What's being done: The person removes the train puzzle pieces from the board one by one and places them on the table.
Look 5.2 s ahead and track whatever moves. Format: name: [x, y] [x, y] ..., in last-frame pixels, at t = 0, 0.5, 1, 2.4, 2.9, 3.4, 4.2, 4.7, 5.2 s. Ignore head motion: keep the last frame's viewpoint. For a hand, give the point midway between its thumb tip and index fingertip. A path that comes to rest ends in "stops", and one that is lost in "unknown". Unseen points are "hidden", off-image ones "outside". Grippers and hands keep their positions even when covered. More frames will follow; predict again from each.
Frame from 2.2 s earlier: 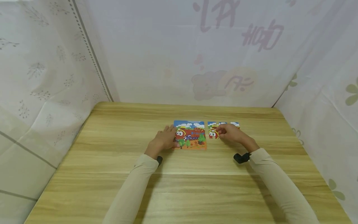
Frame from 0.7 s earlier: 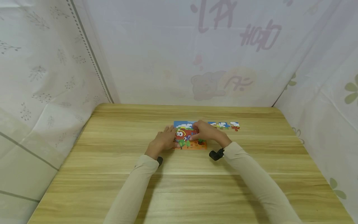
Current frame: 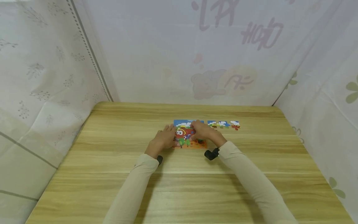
red and purple train carriage puzzle piece: [189, 134] [189, 134] [188, 133] [203, 130] [216, 130] [225, 133] stops
right hand: [185, 135] [186, 136] [186, 132] [200, 124] [214, 125] [225, 130] [225, 133] [225, 133] [224, 131]

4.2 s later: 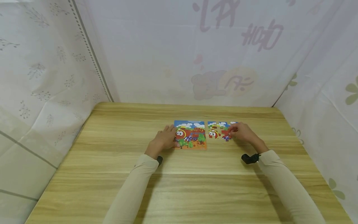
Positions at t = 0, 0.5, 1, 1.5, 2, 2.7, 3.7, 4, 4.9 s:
right hand: [225, 134] [225, 134] [224, 131] [212, 131] [197, 134] [195, 137] [195, 135] stops

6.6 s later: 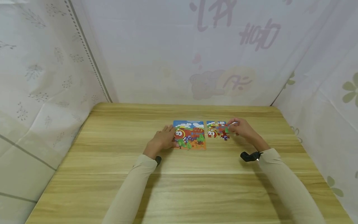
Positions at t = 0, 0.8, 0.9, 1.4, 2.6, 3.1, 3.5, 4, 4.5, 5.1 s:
red train rear puzzle piece with green treetop: [223, 129] [237, 133] [237, 133] [237, 134] hidden [236, 134] stops
right hand: [225, 127] [238, 131] [239, 132] [238, 132] [203, 132] [179, 141] [176, 143] [178, 145] [175, 140] [174, 138]

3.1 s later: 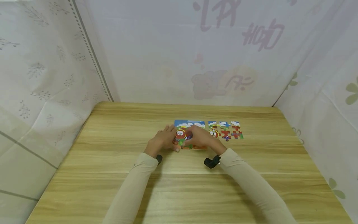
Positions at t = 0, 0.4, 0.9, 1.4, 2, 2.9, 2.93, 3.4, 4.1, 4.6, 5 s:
corner puzzle piece with green tree: [181, 143] [180, 143] [180, 142] [180, 141] [179, 139] [193, 135] [194, 135] [206, 136] [216, 143] stops
right hand: [180, 141] [177, 143] [179, 145] [176, 140] [175, 138] [191, 130] [192, 130] [204, 133] [213, 140] stops

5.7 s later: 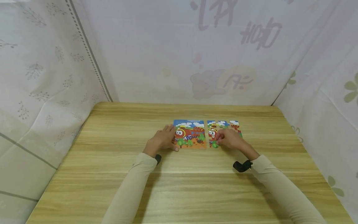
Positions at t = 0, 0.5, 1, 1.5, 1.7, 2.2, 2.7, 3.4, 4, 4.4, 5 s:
orange edge puzzle piece with green cactus: [190, 143] [190, 143] [190, 143] [190, 143] [190, 143] [192, 142] [209, 138] [223, 141] [227, 144] stops
right hand: [213, 142] [199, 137] [188, 139] [189, 140] [190, 140] [192, 138] [211, 134] [225, 137] [229, 141] stops

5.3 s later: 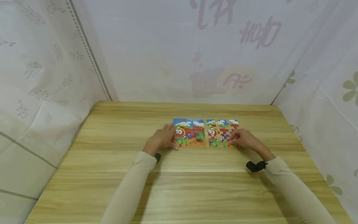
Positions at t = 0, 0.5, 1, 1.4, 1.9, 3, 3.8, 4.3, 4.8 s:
orange corner puzzle piece with brown rock: [200, 142] [200, 142] [200, 142] [200, 142] [200, 143] [200, 141] [208, 139] [217, 139] [225, 140]
right hand: [227, 142] [222, 137] [206, 136] [197, 138] [195, 142] [196, 139] [209, 137] [217, 137] [225, 138]

